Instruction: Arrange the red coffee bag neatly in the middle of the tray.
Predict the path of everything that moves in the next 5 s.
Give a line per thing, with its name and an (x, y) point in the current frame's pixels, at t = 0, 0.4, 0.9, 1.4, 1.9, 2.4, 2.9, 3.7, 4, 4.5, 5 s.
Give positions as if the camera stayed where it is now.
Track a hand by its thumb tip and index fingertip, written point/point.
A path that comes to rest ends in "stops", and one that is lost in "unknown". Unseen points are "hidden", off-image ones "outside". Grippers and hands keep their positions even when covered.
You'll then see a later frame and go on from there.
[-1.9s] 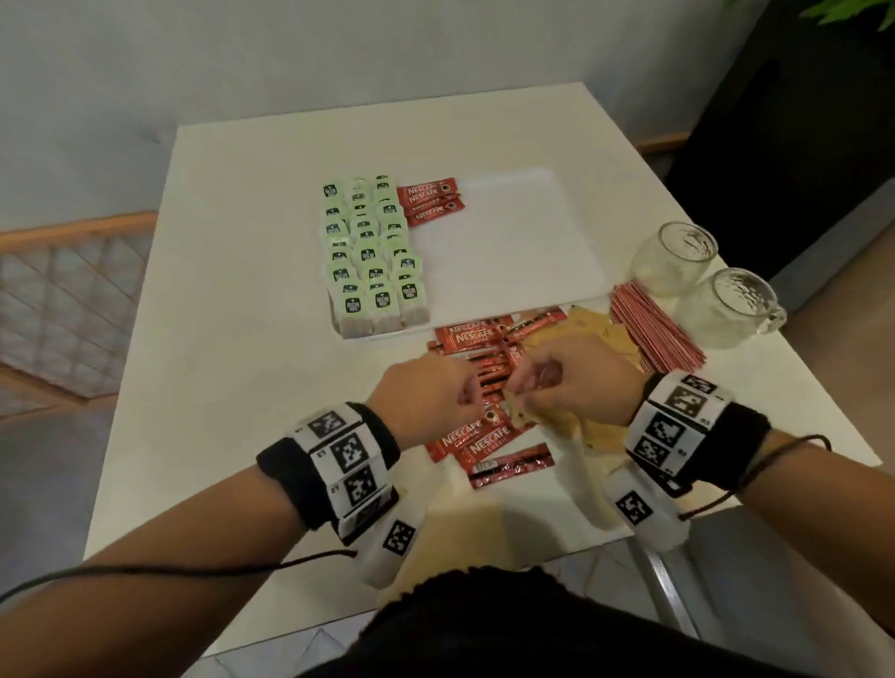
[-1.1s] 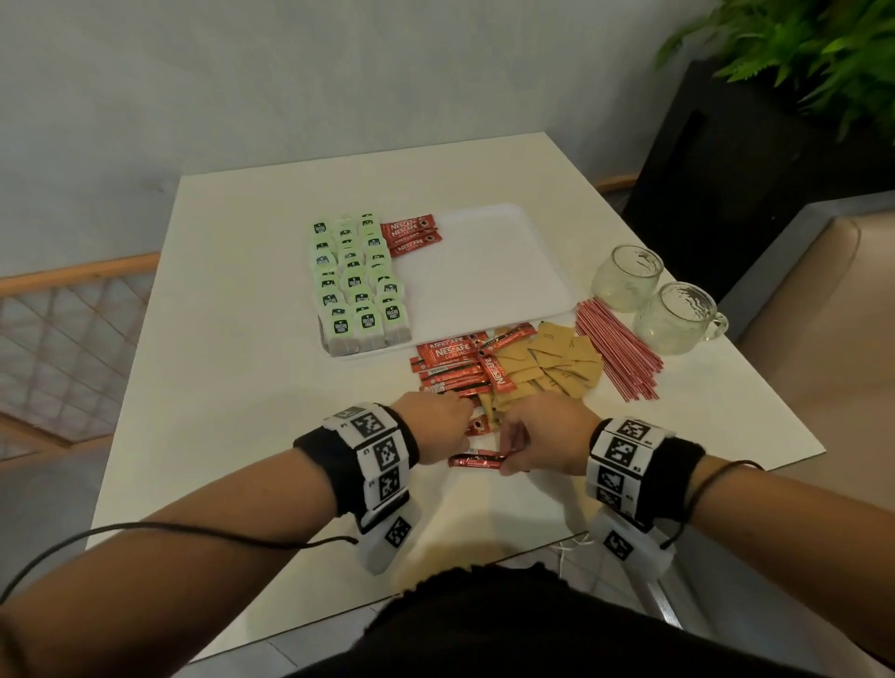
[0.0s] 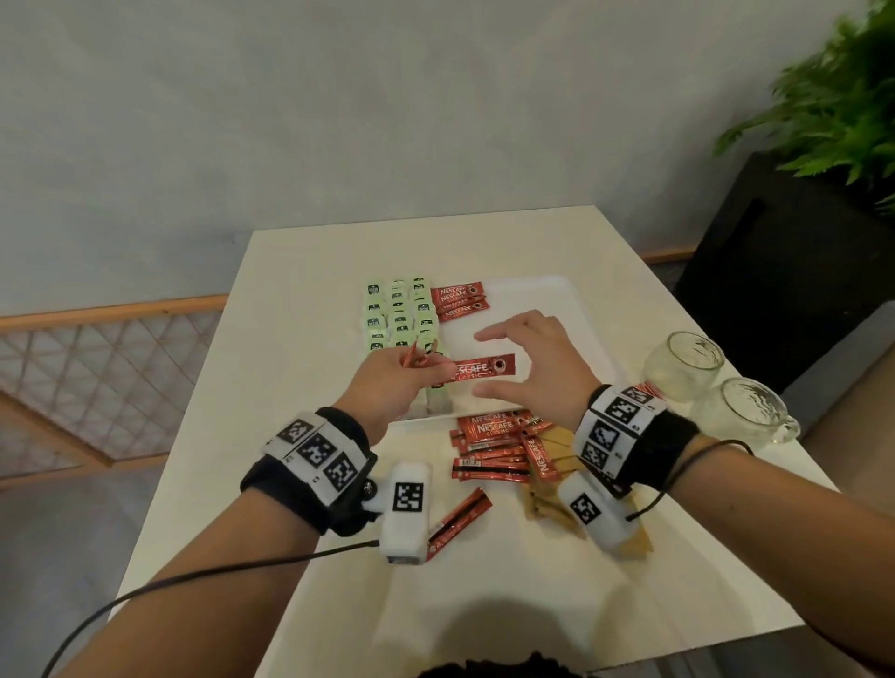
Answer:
red Nescafe coffee sachet: (480, 368) (468, 346) (480, 325) (465, 319) (466, 319) (462, 321) (454, 313) (462, 311) stops
red Nescafe coffee sachet: (424, 358) (430, 329) (400, 295) (398, 296) (396, 304) (395, 307) (395, 309) (448, 333) (452, 324) (467, 325) (466, 327)
red Nescafe coffee sachet: (408, 356) (416, 335) hidden hidden hidden hidden (380, 315) (421, 320) (416, 317) (406, 312) (413, 309)
left hand: (451, 364)/(447, 364) (448, 339)/(448, 340) (398, 297)/(413, 305) (394, 299)/(407, 302) (394, 306)/(408, 310) (393, 309)/(406, 312) (400, 310)/(407, 318) (446, 328)/(442, 342) (437, 319)/(448, 334) (427, 297)/(423, 313) (406, 306)/(418, 316)
right hand: (475, 387)/(475, 345) (467, 347)/(480, 348) (500, 312)/(500, 318) (482, 310)/(488, 306) (484, 287)/(478, 282) (462, 304)/(464, 292) (445, 316)/(447, 298) (463, 322)/(459, 328) (462, 313)/(463, 319) (494, 317)/(491, 322) (483, 323)/(498, 315)

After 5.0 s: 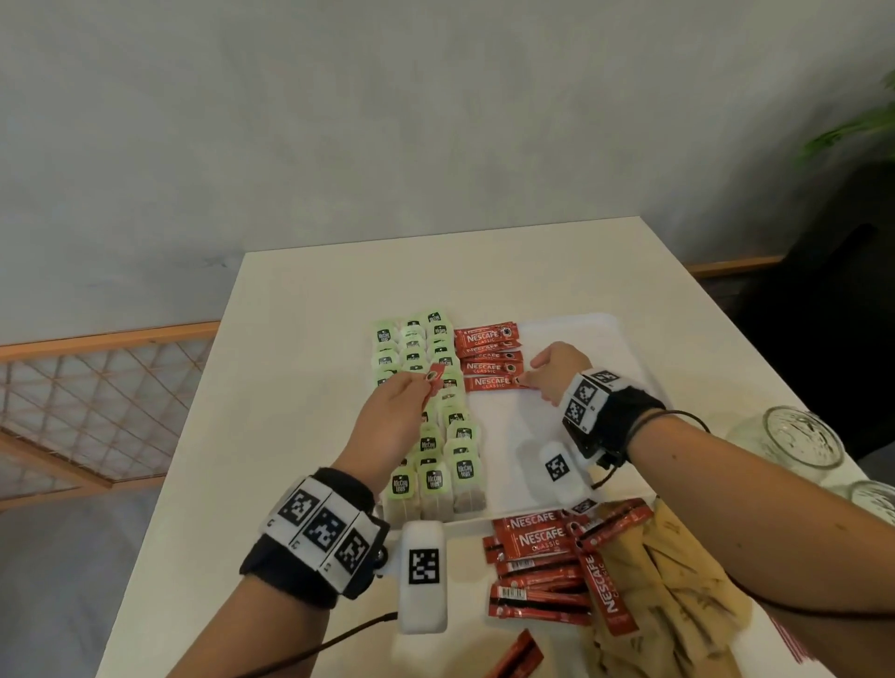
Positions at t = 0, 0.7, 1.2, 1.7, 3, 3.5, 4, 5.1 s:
red Nescafe coffee sachet: (434, 377) (458, 394) (491, 402) (496, 400) (498, 381) stops
red Nescafe coffee sachet: (606, 590) (606, 590) (606, 590) (606, 590) (606, 590) (601, 589) (629, 587) (566, 490)
red Nescafe coffee sachet: hidden hidden hidden hidden (544, 604) (544, 604) (562, 594) (524, 468)
red Nescafe coffee sachet: (516, 657) (516, 657) (516, 657) (516, 657) (516, 657) (512, 653) hidden (503, 463)
left hand: (425, 376)/(441, 387) (450, 402)/(457, 406) (470, 404)/(474, 411) (480, 401)/(482, 399) (499, 465)/(490, 461) (511, 677)/(486, 634) (556, 627)/(547, 565) (552, 493)/(525, 497)
right hand: (517, 376)/(534, 366) (510, 346)/(519, 351) (526, 389)/(524, 395) (531, 390)/(526, 391) (540, 420)/(555, 419) (595, 619)/(612, 577) (636, 609)/(648, 594) (600, 462)/(600, 474)

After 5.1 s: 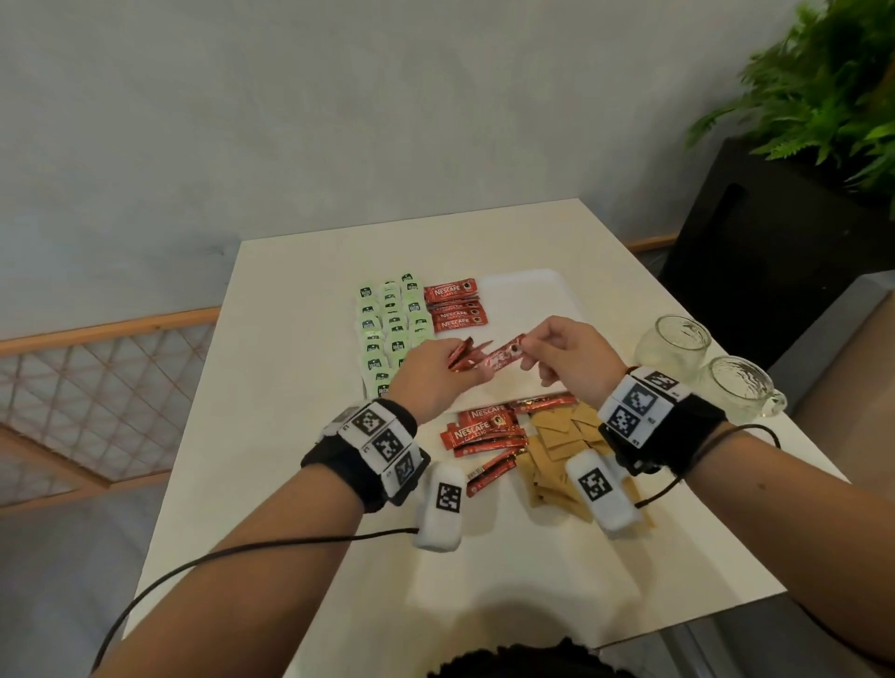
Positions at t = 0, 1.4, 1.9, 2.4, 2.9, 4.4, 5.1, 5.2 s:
red Nescafe coffee sachet: (501, 356) (464, 329) (458, 322) stops
red Nescafe coffee sachet: (473, 351) (405, 283) (439, 309) (439, 316) (438, 326) (459, 330) stops
red Nescafe coffee sachet: (459, 352) (381, 296) (400, 310) (391, 312) (403, 318) (416, 321) (454, 327) (454, 328)
left hand: (493, 365)/(475, 375) (398, 288)/(411, 299) (427, 304)/(431, 328) (426, 312)/(423, 330) (431, 318)/(431, 337) (430, 321)/(431, 338) (448, 321)/(450, 339) (452, 326)/(453, 339)
right hand: (525, 340)/(526, 349) (488, 321)/(501, 315) (467, 285)/(474, 303) (467, 302)/(467, 309) (444, 323)/(452, 328) (473, 294)/(481, 310) (459, 319)/(465, 327) (451, 327)/(456, 332)

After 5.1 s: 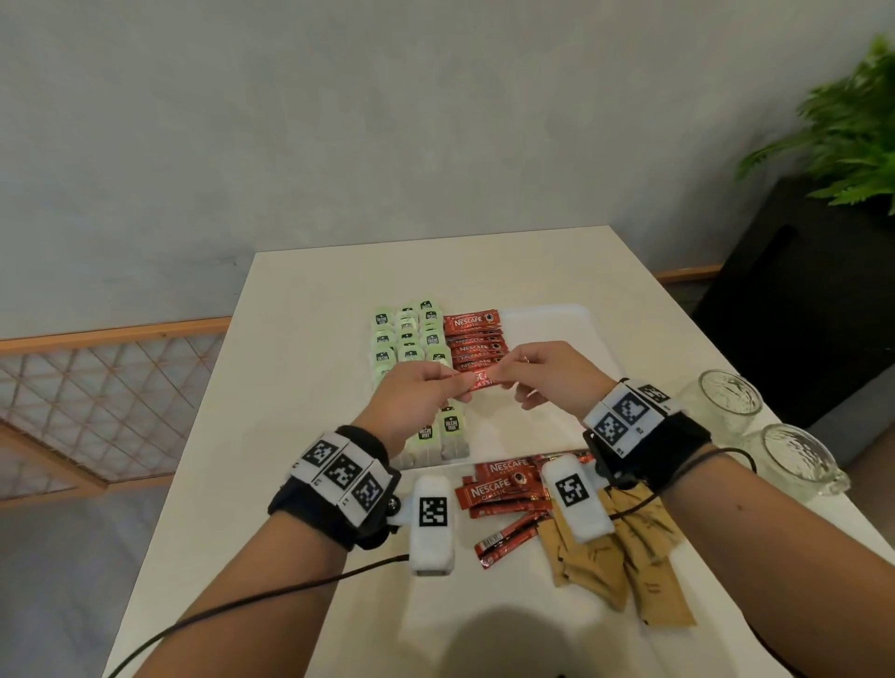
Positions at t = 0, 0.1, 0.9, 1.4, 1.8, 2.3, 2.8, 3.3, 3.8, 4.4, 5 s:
red Nescafe coffee sachet: (480, 379) (480, 380) (512, 384) (488, 381) stops
red Nescafe coffee sachet: hidden hidden hidden hidden hidden (555, 464) (579, 472) (569, 465) (565, 469) (518, 431) (518, 408)
red Nescafe coffee sachet: hidden hidden (511, 472) (511, 472) (511, 472) (519, 461) (527, 467) (512, 455) (506, 435) (497, 402) (428, 343)
red Nescafe coffee sachet: (494, 488) (494, 488) (494, 488) (494, 488) (494, 488) (517, 485) (527, 493) (525, 490) (506, 458) (481, 415) (411, 354)
left hand: (473, 370)/(473, 390) (476, 376)/(477, 391) (429, 357)/(439, 349) (417, 356)/(431, 351) (467, 382)/(477, 377) (515, 493)/(514, 476) (543, 513)/(518, 470) (521, 493)/(503, 488) (528, 468)/(507, 470) (517, 428)/(515, 436) (441, 343)/(437, 350)
right hand: (485, 368)/(491, 377) (476, 378)/(481, 382) (538, 376)/(541, 383) (507, 378)/(522, 372) (534, 381)/(540, 379) (574, 470)/(557, 454) (590, 490)/(573, 465) (586, 480)/(571, 455) (578, 477)/(568, 460) (513, 442)/(515, 443) (545, 397)/(546, 401)

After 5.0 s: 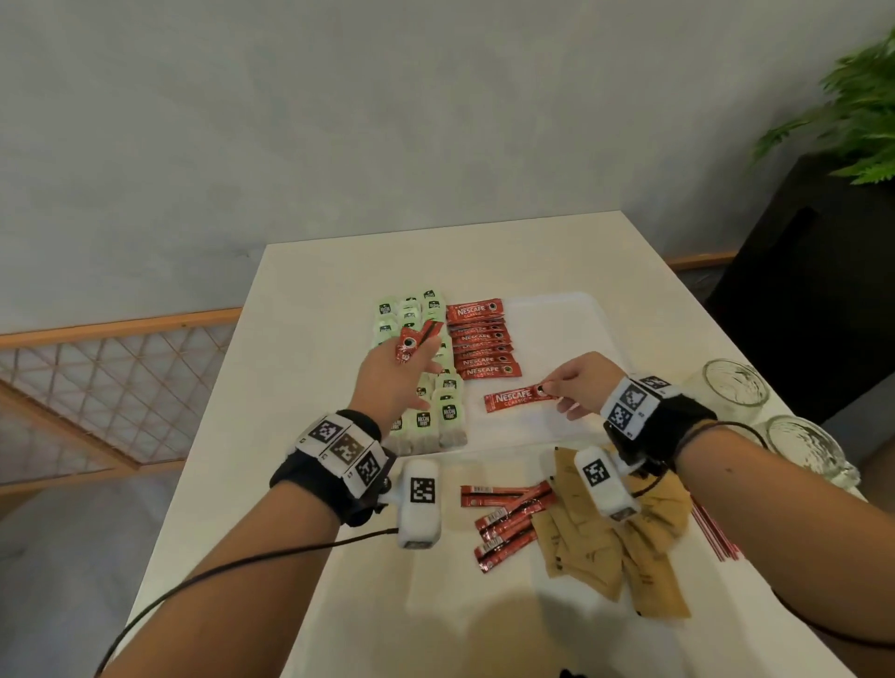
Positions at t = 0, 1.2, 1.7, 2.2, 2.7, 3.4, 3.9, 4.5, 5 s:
red Nescafe coffee sachet: (517, 397) hidden hidden (486, 374) stops
red Nescafe coffee sachet: (428, 333) (479, 364) (485, 373) (507, 377) (498, 393) hidden hidden hidden (495, 390)
red Nescafe coffee sachet: (408, 344) (454, 359) (433, 358) (420, 343) (395, 339) (478, 385) (484, 393) (493, 386) (503, 408)
left hand: (436, 333)/(433, 340) (491, 370)/(484, 369) (470, 370)/(473, 364) (441, 331)/(448, 349) (400, 343)/(412, 350) (490, 389)/(476, 412) (468, 384)/(470, 393) (459, 379)/(467, 386) (429, 356)/(437, 361)
right hand: (544, 387)/(545, 391) (491, 344)/(494, 368) (491, 375)/(495, 370) (538, 365)/(532, 371) (522, 384)/(539, 379) (486, 366)/(481, 377) (501, 381)/(501, 387) (530, 377)/(519, 379) (529, 395)/(534, 392)

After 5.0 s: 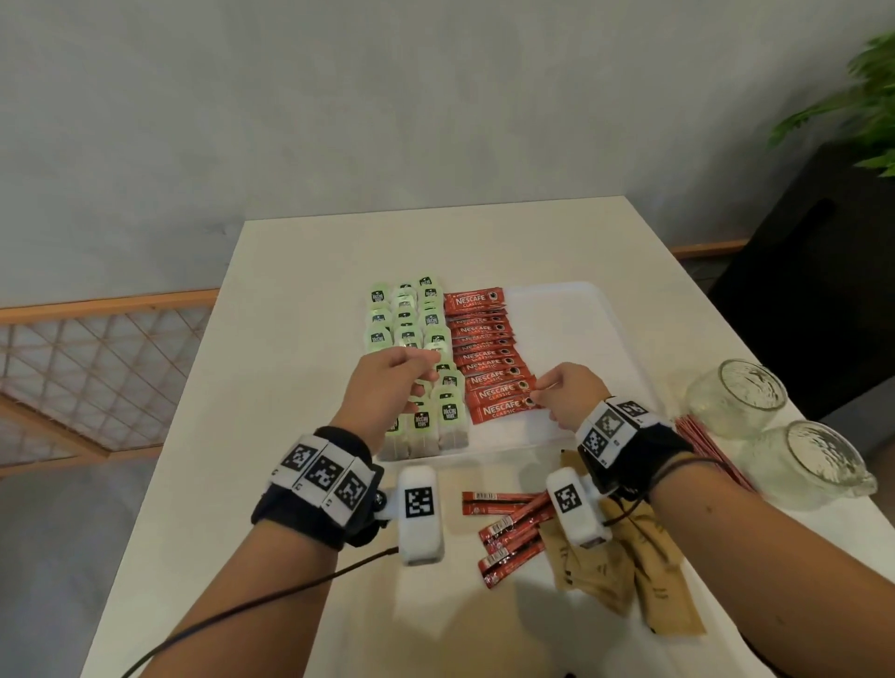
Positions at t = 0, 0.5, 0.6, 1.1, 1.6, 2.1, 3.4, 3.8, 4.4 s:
red Nescafe coffee sachet: (515, 519) (515, 519) (515, 519) (540, 513) (546, 520) (544, 474) (525, 417) (504, 412) hidden
bunch of red Nescafe coffee sachets: (510, 548) (510, 548) (510, 548) (513, 544) (524, 528) (488, 474) (432, 359) (425, 359) (469, 395)
left hand: (430, 353)/(438, 357) (448, 345)/(452, 349) (473, 365)/(473, 368) (545, 566)/(526, 490) (532, 533)/(510, 500) (478, 481)/(480, 485) (451, 362)/(459, 374) (443, 351)/(451, 352) (499, 408)/(490, 424)
right hand: (533, 393)/(539, 389) (524, 383)/(544, 374) (531, 398)/(545, 390) (546, 518)/(541, 502) (561, 518)/(568, 516) (548, 476)/(557, 475) (558, 406)/(562, 421) (532, 404)/(550, 397) (508, 383)/(504, 398)

